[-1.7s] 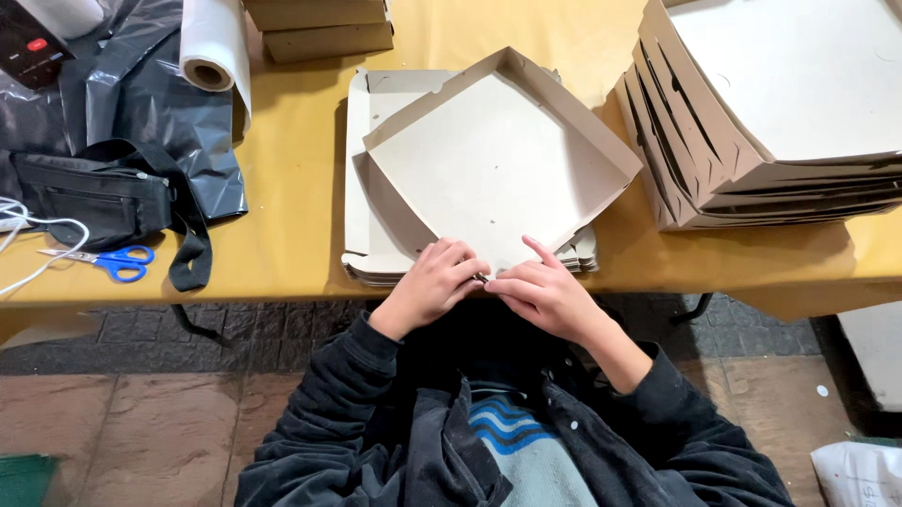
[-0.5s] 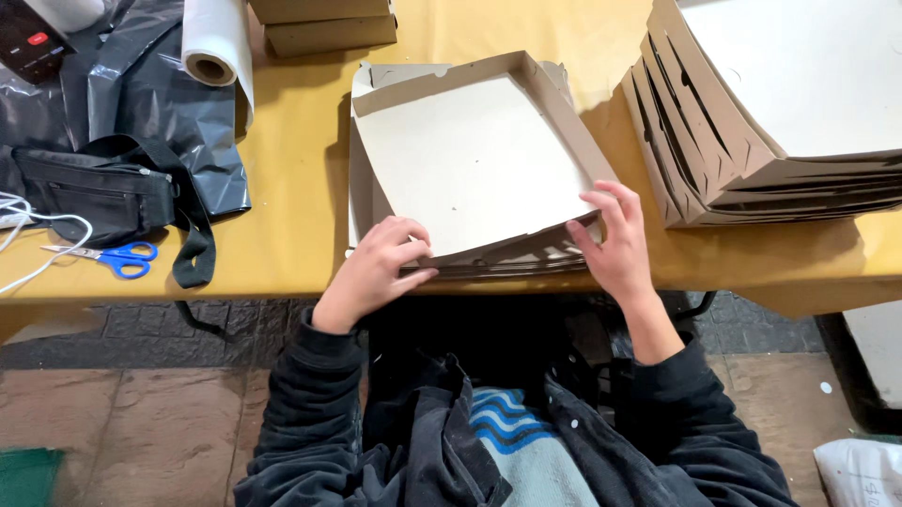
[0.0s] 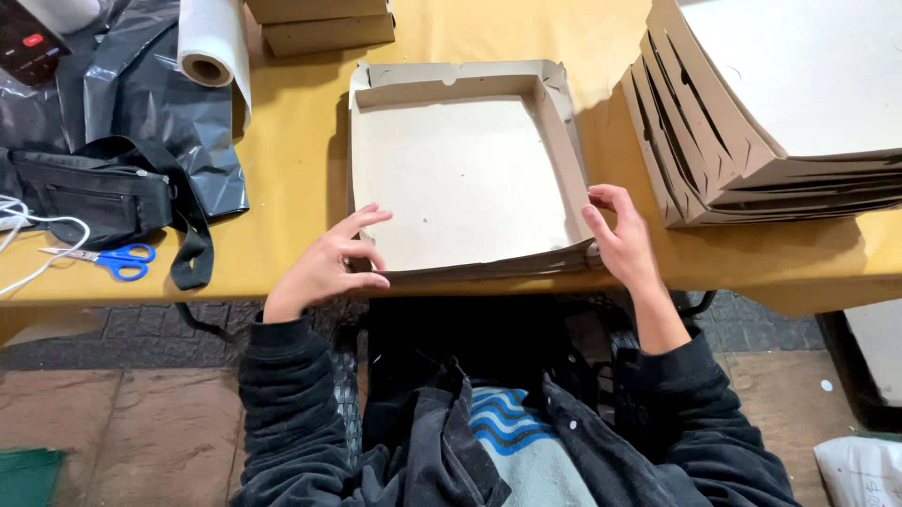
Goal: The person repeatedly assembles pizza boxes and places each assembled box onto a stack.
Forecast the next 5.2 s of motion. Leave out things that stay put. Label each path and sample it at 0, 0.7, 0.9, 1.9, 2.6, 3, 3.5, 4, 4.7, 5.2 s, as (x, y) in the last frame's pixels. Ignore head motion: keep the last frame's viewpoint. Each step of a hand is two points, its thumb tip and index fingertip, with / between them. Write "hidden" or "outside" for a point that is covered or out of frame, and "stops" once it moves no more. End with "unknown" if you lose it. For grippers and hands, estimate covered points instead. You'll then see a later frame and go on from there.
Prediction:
cardboard pizza box tray: (468, 172) (463, 170) (462, 144) (772, 89) (848, 47) (847, 47) (834, 50) (842, 66) stops
left hand: (391, 283)/(385, 269) (351, 230)/(362, 186) (353, 223)/(353, 172) (605, 166)/(610, 114) (759, 73)/(761, 27) (756, 77)/(755, 34) (750, 92)/(752, 24) (700, 113)/(690, 50) (533, 233)/(529, 216) (507, 249)/(508, 237)
right hand: (584, 208)/(590, 191) (578, 198)/(578, 189) (592, 192)/(591, 176) outside outside outside outside outside (669, 164)/(670, 141) (600, 238)/(593, 222)

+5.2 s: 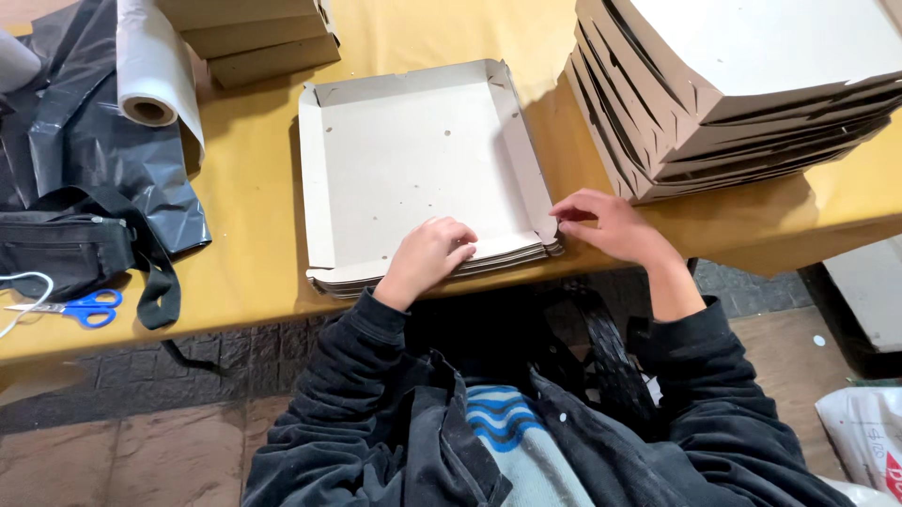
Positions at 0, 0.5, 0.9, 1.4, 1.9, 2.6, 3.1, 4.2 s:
left hand: (475, 251)/(475, 240) (477, 243)/(488, 228) (472, 242)/(489, 217) (512, 241)/(509, 229) (518, 243)/(513, 233) (498, 242)/(507, 230) (493, 224)/(501, 216) (499, 228)/(502, 224)
right hand: (562, 229)/(554, 214) (556, 225)/(551, 214) (555, 231)/(547, 216) (538, 235)/(535, 226) (537, 238)/(524, 225) (544, 218)/(535, 212) (558, 215)/(550, 205) (541, 218)/(540, 211)

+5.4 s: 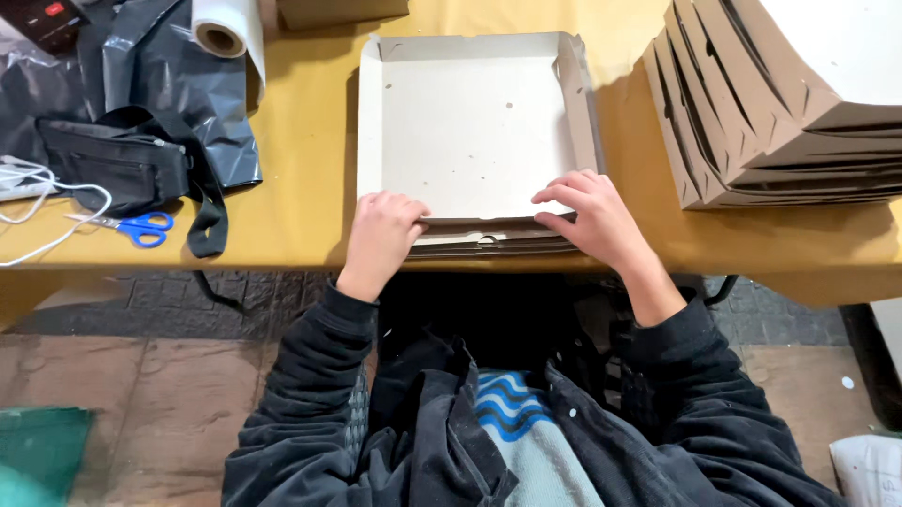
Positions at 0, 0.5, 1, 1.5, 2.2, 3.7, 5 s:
cardboard pizza box tray: (476, 130) (474, 131) (472, 135) (502, 140) (546, 125) (497, 137) (517, 144)
left hand: (427, 227)/(425, 219) (374, 225)/(371, 222) (389, 224)/(383, 201) (448, 249)/(453, 234) (508, 240)/(532, 214) (420, 241)/(421, 234) (505, 269)/(500, 256)
right hand: (536, 215)/(536, 201) (451, 230)/(450, 218) (450, 221)/(446, 216) (515, 245)/(510, 243) (521, 252)/(516, 238) (591, 226)/(585, 216) (507, 291)/(505, 285)

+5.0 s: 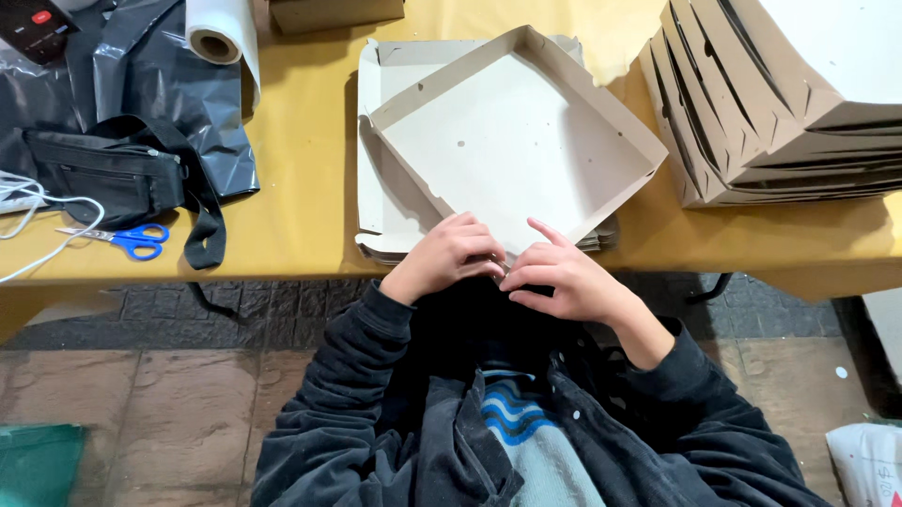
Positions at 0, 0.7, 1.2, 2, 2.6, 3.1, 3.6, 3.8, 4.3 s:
cardboard pizza box tray: (514, 148) (524, 141) (501, 145) (510, 154) (515, 148) (517, 145) (514, 143) (505, 144) (488, 129)
left hand: (505, 273)/(499, 260) (494, 263)/(502, 252) (437, 232)/(436, 225) (458, 275)/(456, 278) (504, 278)/(503, 264) (503, 287)/(518, 239) (493, 276)/(487, 258) (467, 267)/(460, 253) (451, 272)/(442, 273)
right hand: (508, 295)/(506, 289) (498, 264)/(499, 251) (517, 271)/(519, 262) (600, 217)/(598, 209) (519, 275)/(521, 269) (499, 269)/(494, 263) (518, 253)/(521, 240) (568, 221)/(571, 206) (618, 189)/(626, 186)

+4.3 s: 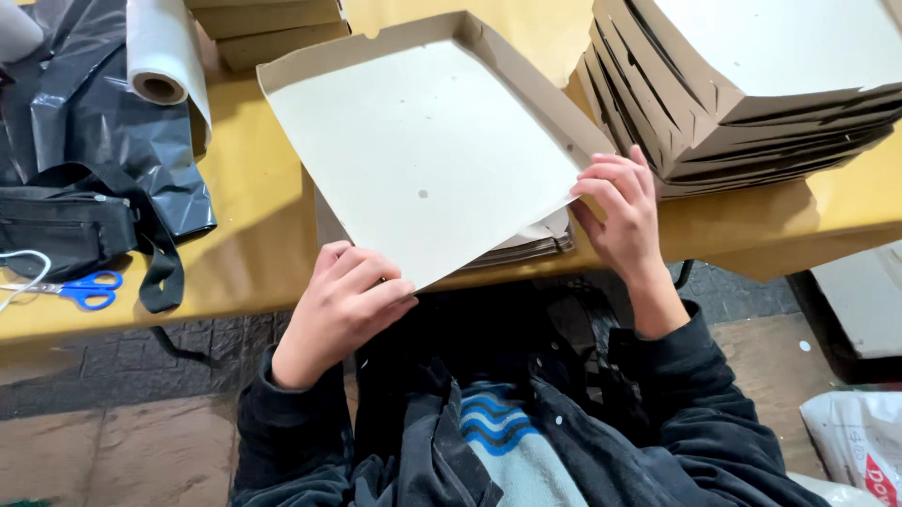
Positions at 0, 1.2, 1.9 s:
cardboard pizza box tray: (434, 148) (785, 6) outside
left hand: (412, 288)/(403, 290) (698, 130)/(693, 99) (755, 72)/(751, 55)
right hand: (565, 193)/(572, 191) outside outside

